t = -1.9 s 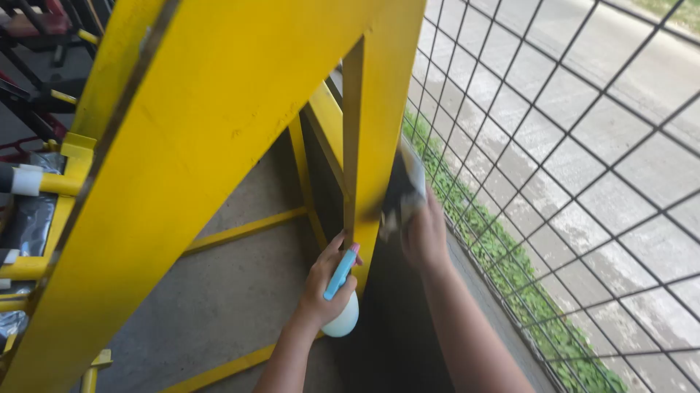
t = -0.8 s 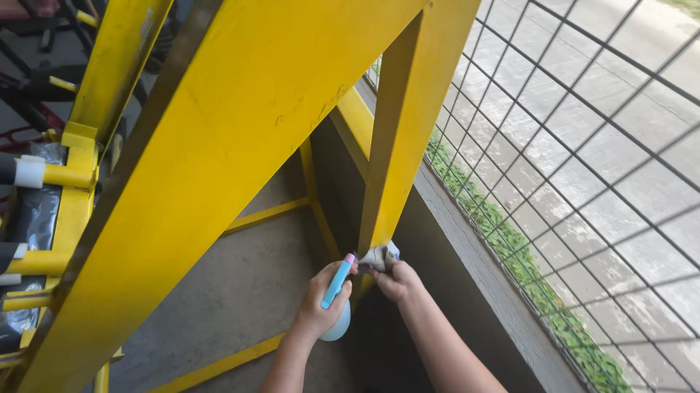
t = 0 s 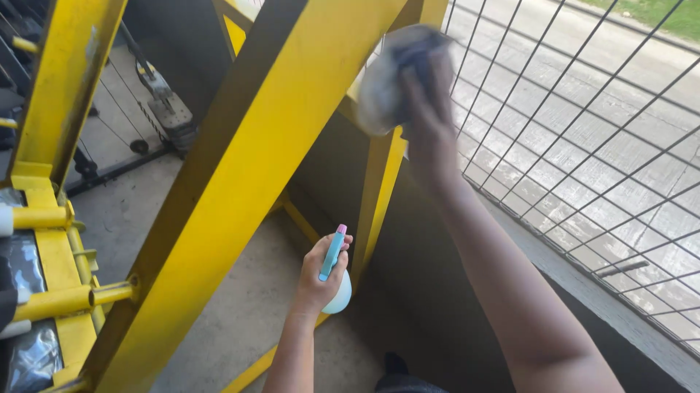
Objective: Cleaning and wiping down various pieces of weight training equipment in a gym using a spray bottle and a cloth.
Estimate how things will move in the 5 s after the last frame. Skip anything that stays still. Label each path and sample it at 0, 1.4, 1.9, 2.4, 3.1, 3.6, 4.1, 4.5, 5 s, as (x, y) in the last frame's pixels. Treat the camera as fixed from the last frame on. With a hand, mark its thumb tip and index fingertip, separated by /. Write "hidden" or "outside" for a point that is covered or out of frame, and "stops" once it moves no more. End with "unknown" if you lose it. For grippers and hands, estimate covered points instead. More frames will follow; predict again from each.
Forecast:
white spray bottle with blue trigger head: (335, 274) (361, 324) (339, 313) (343, 302) (351, 287) (352, 295) (351, 298) (340, 307) (298, 317)
white and blue cleaning cloth: (398, 79) (410, 222) (381, 300) (388, 216) (369, 261) (364, 287) (365, 258) (358, 225) (348, 210)
left hand: (343, 251)/(349, 241) (376, 306)/(367, 290) (354, 309)/(353, 283) (352, 297)/(352, 277) (357, 284)/(357, 268) (359, 293)/(359, 278) (358, 295)/(357, 279) (347, 303)/(347, 283) (307, 303)/(308, 276)
right hand: (416, 106)/(406, 73) (415, 237)/(426, 203) (386, 305)/(388, 292) (390, 219)/(403, 189) (372, 262)/(378, 246) (370, 287)/(371, 285) (366, 269)/(367, 261) (365, 239)/(363, 231) (363, 211)/(365, 196)

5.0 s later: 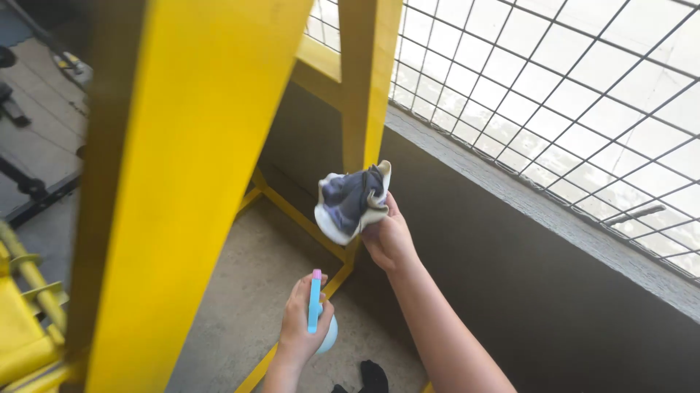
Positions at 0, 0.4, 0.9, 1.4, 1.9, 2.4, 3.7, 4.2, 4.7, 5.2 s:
white spray bottle with blue trigger head: (319, 319) (220, 368) outside outside outside outside outside outside outside outside
white and blue cleaning cloth: (351, 202) (213, 248) outside outside outside outside outside outside outside outside
left hand: (326, 303)/(322, 276) (223, 336)/(220, 317) outside outside outside outside outside outside outside outside
right hand: (367, 201)/(366, 184) (222, 274)/(210, 223) outside outside outside outside outside outside outside outside

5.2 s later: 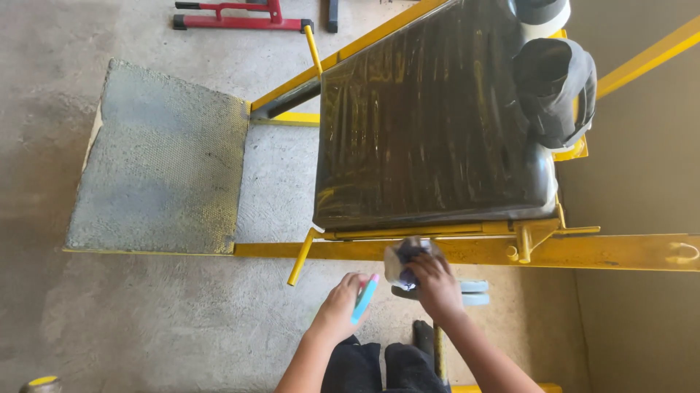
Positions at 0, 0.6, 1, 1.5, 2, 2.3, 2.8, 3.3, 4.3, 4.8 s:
white spray bottle with blue trigger head: (361, 305) (419, 273) (418, 223) (402, 193) (399, 179) (378, 179) (365, 171) (349, 178) (338, 170) (307, 173)
white and blue cleaning cloth: (410, 263) (470, 219) (502, 176) (460, 75) (449, 153) (452, 190) (435, 138) (410, 79) (393, 181) (361, 107)
left hand: (368, 304)/(368, 281) (427, 271)/(432, 251) (427, 226)/(436, 203) (411, 194)/(419, 169) (405, 183)/(414, 161) (394, 180)/(405, 164) (385, 166)/(389, 157) (365, 170)/(363, 157) (350, 165)/(349, 148) (318, 162)/(312, 149)
right hand: (417, 281)/(407, 266) (482, 245)/(480, 225) (470, 196)/(493, 165) (447, 93)/(447, 64) (440, 178)/(439, 152) (448, 214)/(436, 191) (430, 159)/(418, 135) (405, 93)/(392, 75) (400, 200)/(378, 180) (358, 115)/(348, 106)

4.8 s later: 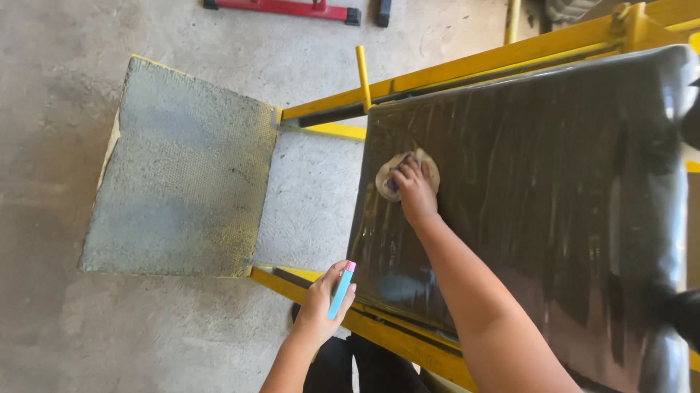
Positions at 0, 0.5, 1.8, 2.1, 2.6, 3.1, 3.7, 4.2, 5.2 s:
white spray bottle with blue trigger head: (339, 298) (336, 300) (519, 380) outside (590, 374) (580, 353) (571, 354) (562, 376) (422, 390)
white and blue cleaning cloth: (406, 176) (360, 238) (667, 337) (652, 323) (657, 317) (659, 355) (652, 318) (697, 385) (498, 381)
left hand: (353, 285)/(348, 262) (351, 292)/(347, 268) (534, 389)/(568, 383) outside (612, 384)/(619, 376) (607, 362)/(616, 359) (600, 364)/(605, 357) (585, 386)/(606, 380) outside/(464, 383)
right hand: (402, 185)/(391, 173) (356, 257)/(348, 250) (667, 363)/(680, 337) (649, 346)/(660, 323) (665, 332)/(668, 307) (656, 385)/(647, 358) (653, 340)/(653, 317) outside outside/(503, 376)

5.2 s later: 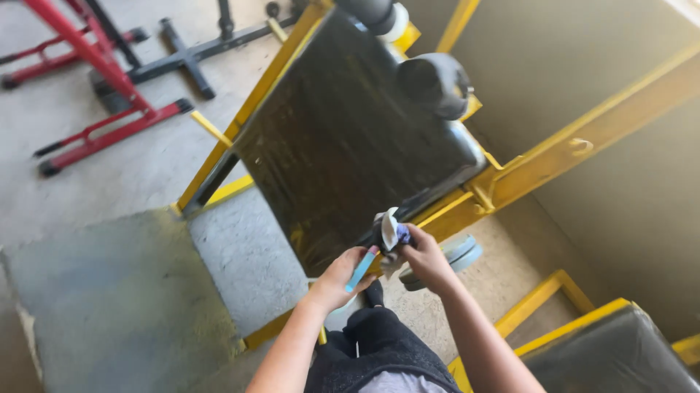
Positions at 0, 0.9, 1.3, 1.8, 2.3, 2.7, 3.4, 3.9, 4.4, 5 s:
white spray bottle with blue trigger head: (353, 282) (337, 333) (308, 304) (282, 294) (305, 273) (323, 252) (288, 156) (267, 130) (302, 114) (304, 114)
white and blue cleaning cloth: (390, 236) (341, 285) (323, 264) (302, 260) (323, 238) (353, 222) (378, 147) (367, 58) (383, 70) (384, 59)
left hand: (375, 279)/(372, 254) (350, 330)/(343, 302) (320, 311)/(316, 274) (292, 302)/(293, 275) (314, 282)/(311, 254) (333, 261)/(334, 236) (297, 157)/(307, 133) (275, 133)/(286, 115) (309, 115)/(322, 99) (311, 115)/(319, 103)
right hand: (401, 247)/(392, 231) (347, 286)/(335, 280) (333, 266)/(323, 260) (311, 264)/(300, 255) (331, 243)/(317, 233) (360, 226)/(351, 215) (378, 155)/(391, 142) (364, 71)/(370, 52) (383, 59)/(391, 65) (383, 54)/(390, 65)

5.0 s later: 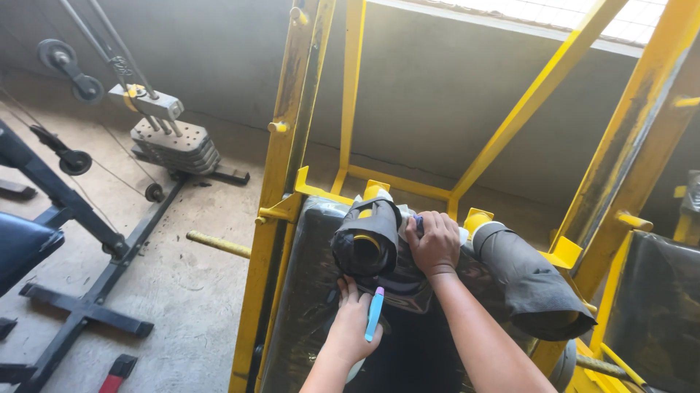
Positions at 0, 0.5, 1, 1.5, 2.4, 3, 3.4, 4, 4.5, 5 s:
white spray bottle with blue trigger head: (366, 330) (365, 328) (366, 329) (362, 331) (312, 306) (288, 295) (286, 294) (270, 348) (233, 371) outside
white and blue cleaning cloth: (413, 222) (413, 223) (407, 228) (433, 236) (318, 212) (316, 198) (308, 199) (312, 289) (332, 228) (286, 368)
left hand: (376, 325)/(368, 302) (375, 324)/(367, 303) (375, 328)/(366, 303) (369, 329)/(362, 309) (327, 288)/(326, 266) (301, 278)/(302, 266) (300, 273)/(301, 262) (285, 335)/(294, 317) (248, 361)/(253, 342) outside/(239, 392)
right hand: (411, 220)/(420, 222) (411, 221)/(417, 218) (398, 229)/(409, 221) (411, 241)/(419, 232) (318, 231)/(310, 215) (314, 190)/(328, 191) (307, 196)/(318, 200) (303, 313)/(299, 297) (295, 241)/(302, 231) outside/(265, 381)

